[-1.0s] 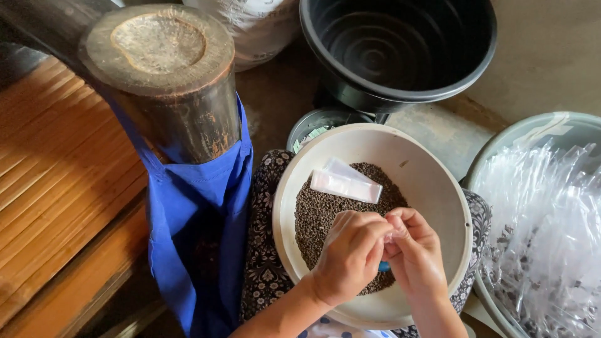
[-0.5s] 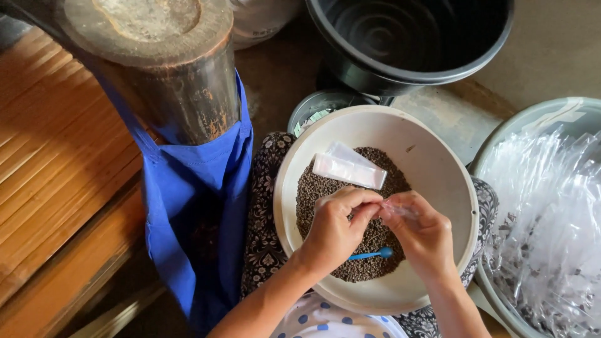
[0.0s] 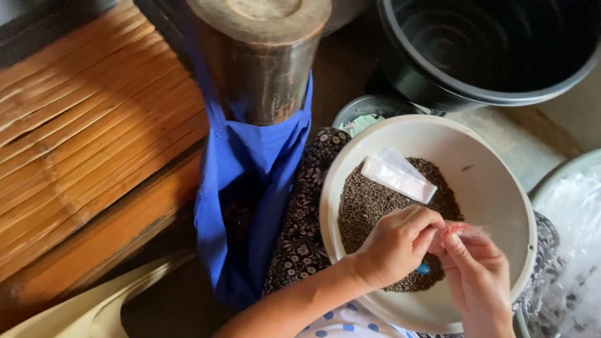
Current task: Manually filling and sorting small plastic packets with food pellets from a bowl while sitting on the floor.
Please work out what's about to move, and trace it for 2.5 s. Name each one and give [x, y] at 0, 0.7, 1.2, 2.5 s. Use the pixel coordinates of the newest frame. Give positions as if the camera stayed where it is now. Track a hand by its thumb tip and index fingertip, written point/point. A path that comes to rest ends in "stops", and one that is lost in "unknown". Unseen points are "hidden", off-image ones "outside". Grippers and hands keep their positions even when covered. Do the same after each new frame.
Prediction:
small clear plastic packet: [457, 229] [418, 220] hidden hidden
left hand: [436, 229]/[438, 228] [405, 226]/[399, 228] [242, 188]/[242, 187] [368, 176]/[381, 166]
right hand: [454, 241]/[449, 232] [422, 241]/[417, 226] [416, 246]/[411, 239] [465, 247]/[463, 234]

